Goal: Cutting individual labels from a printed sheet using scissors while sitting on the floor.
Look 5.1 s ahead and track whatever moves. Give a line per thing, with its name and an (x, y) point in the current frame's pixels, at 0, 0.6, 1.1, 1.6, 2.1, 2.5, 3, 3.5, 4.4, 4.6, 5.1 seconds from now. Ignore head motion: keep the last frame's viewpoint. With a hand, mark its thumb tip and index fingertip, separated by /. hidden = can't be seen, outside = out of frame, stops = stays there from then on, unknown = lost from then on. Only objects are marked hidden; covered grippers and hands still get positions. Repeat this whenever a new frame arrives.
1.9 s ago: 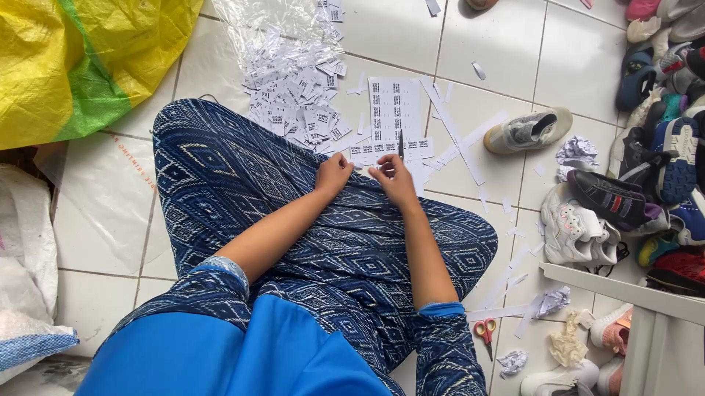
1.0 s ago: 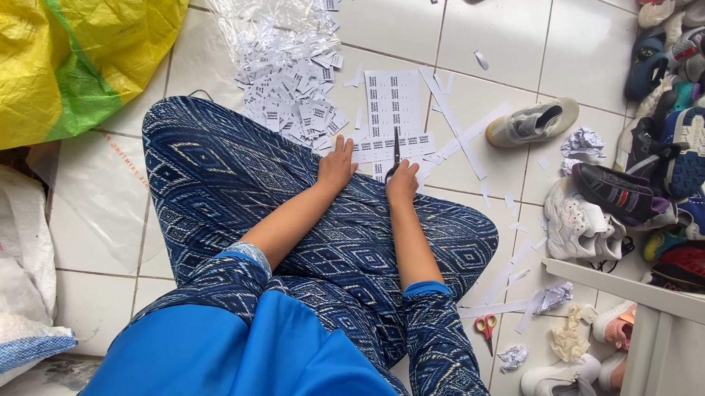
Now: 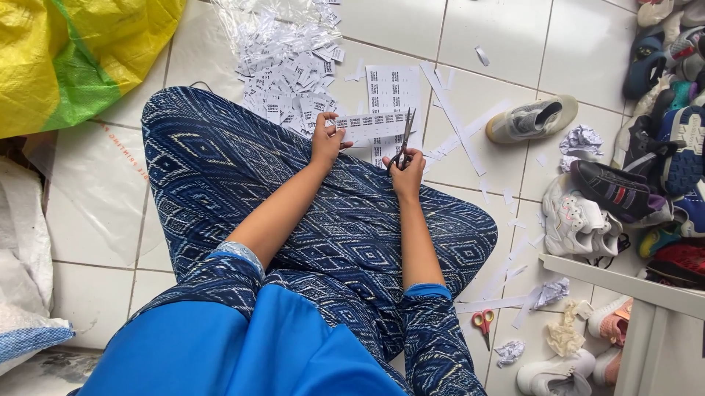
black-handled scissors: (405, 141) (374, 166) (373, 166) (368, 162) (372, 161) stops
printed paper label strip: (372, 126) (362, 107) (364, 103) (381, 121) (386, 130) (390, 129) (391, 130) (391, 129) (391, 133) stops
left hand: (341, 130)/(335, 117) (334, 124)/(329, 106) (338, 125)/(331, 107) (353, 135)/(350, 115) (360, 142)/(358, 121) (361, 143)/(358, 122) (361, 142)/(355, 123) stops
right hand: (383, 159)/(406, 152) (357, 177)/(365, 169) (355, 174)/(364, 168) (355, 173)/(358, 166) (358, 168)/(361, 164) (361, 167)/(361, 161) (361, 165)/(361, 161) (362, 167)/(363, 164) (362, 168)/(364, 166) stops

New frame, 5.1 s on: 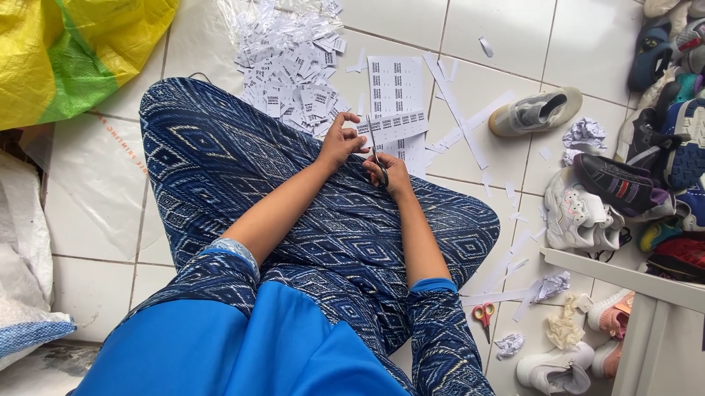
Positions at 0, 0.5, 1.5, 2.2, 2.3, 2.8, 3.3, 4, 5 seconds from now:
black-handled scissors: (374, 153) (378, 153) (389, 145) (387, 146) (388, 146) (386, 145) (385, 145) (386, 146) (401, 137)
left hand: (365, 138)/(357, 120) (363, 139)/(355, 121) (366, 296)/(384, 303) (322, 393)/outside (324, 393)/outside (332, 392)/(335, 395) (331, 391)/(334, 395) (329, 395)/outside (394, 183)/(405, 188)
right hand: (362, 162)/(367, 163) (363, 160)/(368, 162) (368, 153)/(378, 153) (368, 154)/(377, 156) (367, 154)/(377, 155) (366, 155)/(376, 155) (366, 155)/(376, 155) (366, 155)/(376, 155) (378, 149)/(387, 142)

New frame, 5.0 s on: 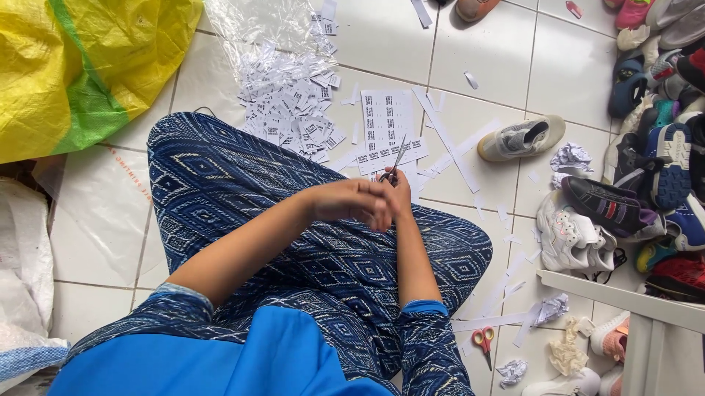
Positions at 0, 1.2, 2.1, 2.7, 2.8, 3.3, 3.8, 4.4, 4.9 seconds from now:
black-handled scissors: (397, 164) (406, 167) (397, 168) (374, 184) (373, 185) (367, 186) stops
printed paper label strip: (391, 155) (391, 155) (386, 156) (371, 135) (368, 135) (357, 133) (369, 141) (378, 156) (380, 158)
left hand: (387, 206)/(398, 211) (353, 183)/(348, 172) (356, 175)/(353, 160) (342, 149)/(341, 140) (344, 147)/(341, 133) (335, 151)/(328, 133) (344, 157)/(338, 137) (354, 166)/(350, 146) (354, 169)/(350, 149)
right hand: (375, 175)/(383, 169) (380, 172)/(397, 171) (378, 171)/(390, 167) (354, 193)/(367, 193) (355, 193)/(366, 193) (354, 193)/(357, 191) (354, 191)/(355, 187) stops

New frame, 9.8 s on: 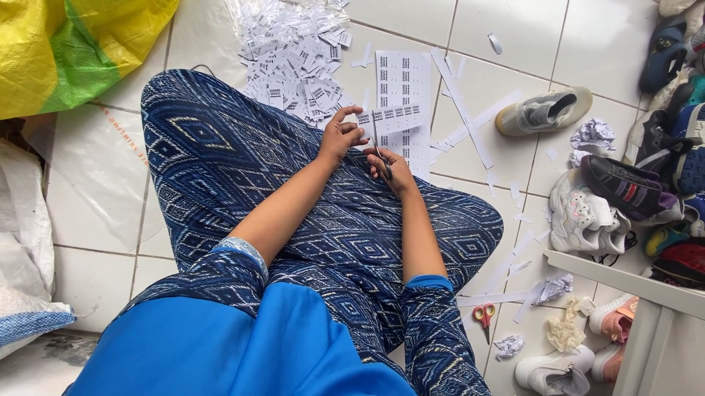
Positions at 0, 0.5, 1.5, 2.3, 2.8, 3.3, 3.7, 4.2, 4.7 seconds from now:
black-handled scissors: (377, 147) (378, 147) (378, 148) (378, 149) (378, 148) (382, 148) (385, 145) (394, 144) (393, 143)
small paper label: hidden hidden hidden hidden hidden (358, 117) (325, 118) hidden hidden
left hand: (362, 131)/(359, 110) (363, 132)/(360, 110) (363, 132)/(359, 111) (363, 132)/(358, 112) (363, 132)/(358, 113) (357, 128)/(352, 109) (335, 119)/(319, 94) (365, 151)/(370, 141) (362, 153)/(370, 145)
right hand: (367, 155)/(365, 150) (369, 153)/(367, 149) (366, 156)/(368, 153) (365, 158)/(370, 158) (365, 159)/(371, 160) (366, 155)/(372, 156) (367, 154)/(375, 152) (373, 147)/(382, 149) (371, 148)/(381, 149)

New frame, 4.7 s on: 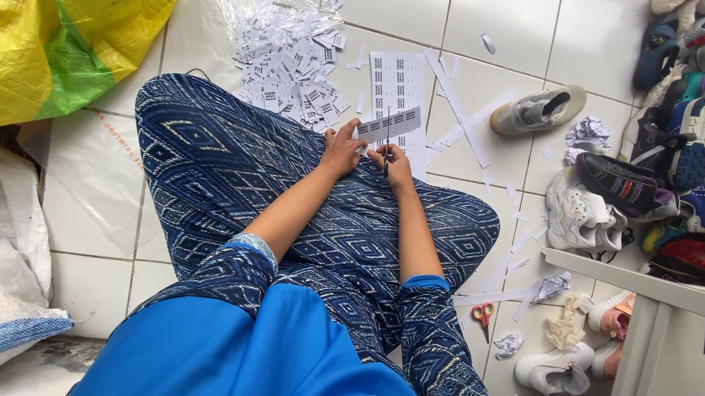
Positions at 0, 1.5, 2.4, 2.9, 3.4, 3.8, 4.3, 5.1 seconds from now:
black-handled scissors: (388, 144) (401, 142) (424, 148) (418, 149) (396, 146) (373, 157) stops
printed paper label strip: (389, 125) (372, 116) (372, 138) (368, 132) (340, 130) (325, 122) (333, 124) (336, 124)
left hand: (357, 155)/(365, 147) (344, 129)/(347, 111) (342, 130)/(339, 105) (359, 132)/(349, 119) (365, 140)/(355, 131) (357, 129)/(345, 126) (365, 134)/(354, 128) (367, 135)/(358, 129)
right hand: (366, 150)/(376, 151) (382, 146)/(391, 140) (398, 153)/(414, 143) (387, 150)/(406, 143) (372, 152)/(385, 145) (356, 161)/(363, 160) (361, 156)/(360, 156) (363, 156)/(362, 156)

